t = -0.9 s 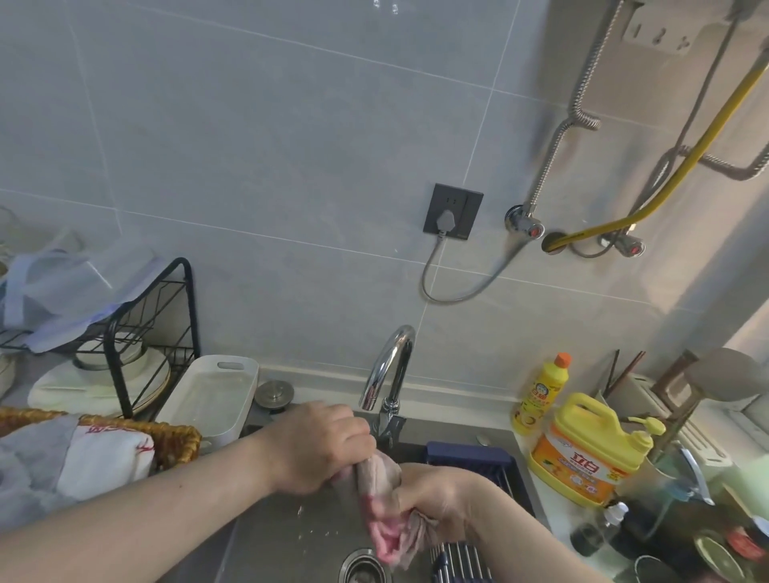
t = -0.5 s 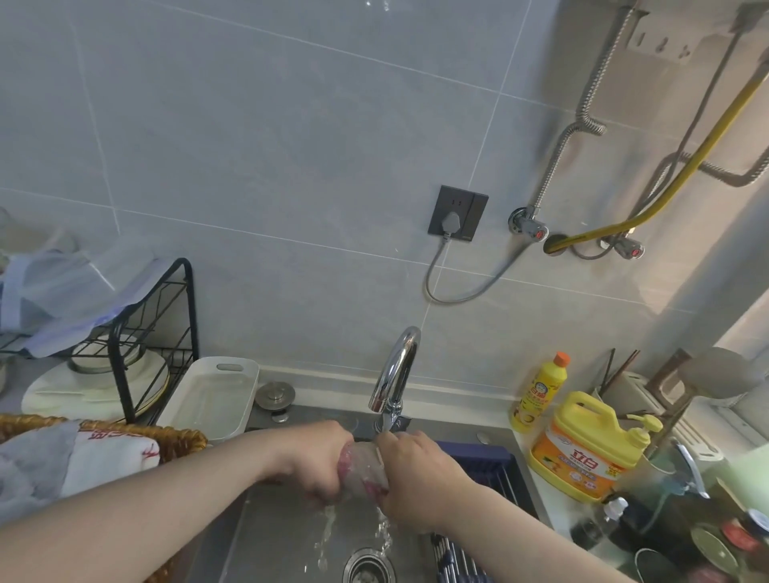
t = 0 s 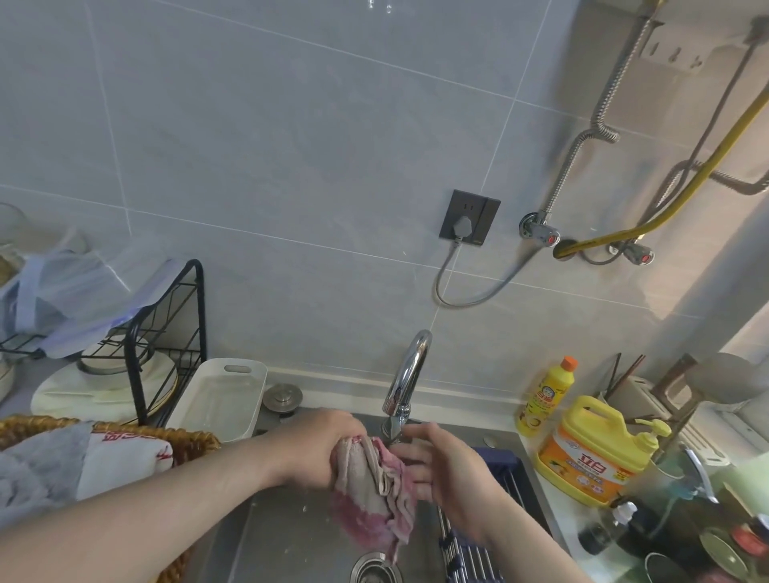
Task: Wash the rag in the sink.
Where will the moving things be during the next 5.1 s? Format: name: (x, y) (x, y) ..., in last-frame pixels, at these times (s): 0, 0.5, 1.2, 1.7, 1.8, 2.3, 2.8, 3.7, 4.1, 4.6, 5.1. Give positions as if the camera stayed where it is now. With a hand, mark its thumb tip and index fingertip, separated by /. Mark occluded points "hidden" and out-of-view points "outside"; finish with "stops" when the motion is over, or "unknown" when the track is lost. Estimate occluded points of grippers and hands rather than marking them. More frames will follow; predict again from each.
pink and white rag: (375, 493) (384, 497) (365, 461) (393, 472) (404, 478) (372, 490) (374, 457) (384, 500) (370, 453) (381, 419) (376, 424)
left hand: (348, 468)/(353, 458) (355, 440)/(370, 441) (328, 492)/(337, 486) (370, 465)/(360, 439) (380, 462)/(372, 433) (337, 446)/(343, 451) (343, 484)/(356, 476) (357, 441)/(359, 449) (362, 463)/(356, 448) (355, 451)/(370, 435) (364, 466)/(375, 450)
right hand: (421, 429)/(398, 436) (372, 470)/(342, 493) (372, 471)/(378, 451) (427, 421)/(387, 444) (410, 454)/(376, 468) (355, 525)/(352, 517) (384, 459)/(389, 435) (365, 464)/(340, 482) (377, 468)/(380, 459) (401, 428)/(398, 406) (393, 403)/(393, 388)

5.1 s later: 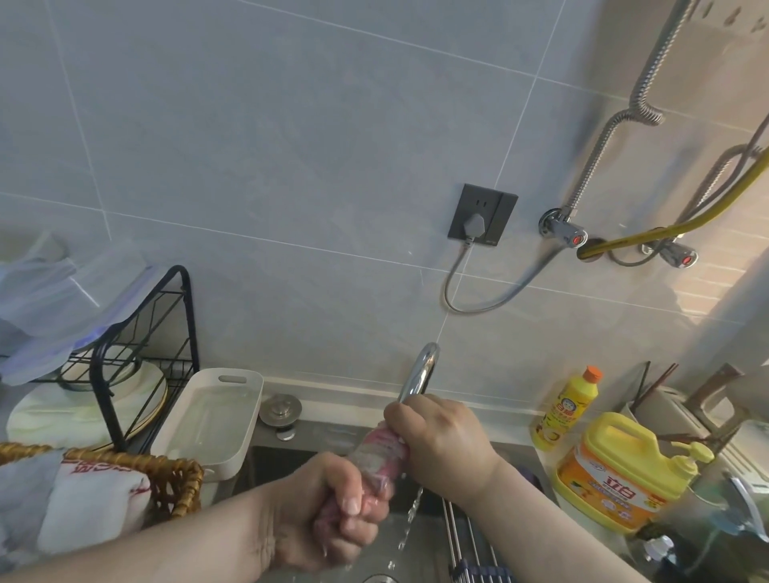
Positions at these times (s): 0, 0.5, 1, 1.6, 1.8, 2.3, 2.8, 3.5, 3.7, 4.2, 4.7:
pink and white rag: (374, 464) (379, 483) (393, 488) (374, 499) (381, 493) (449, 569) outside outside outside outside outside
left hand: (357, 523)/(370, 501) (364, 542)/(366, 514) (402, 497)/(387, 461) (379, 469)/(384, 427) (370, 450)/(382, 433) (416, 492)/(442, 469) (649, 574)/(565, 560) outside outside outside outside
right hand: (395, 431)/(394, 418) (397, 484)/(390, 438) (395, 541)/(386, 509) (416, 460)/(403, 469) (440, 463)/(421, 469) (499, 553)/(499, 512) outside outside outside outside outside

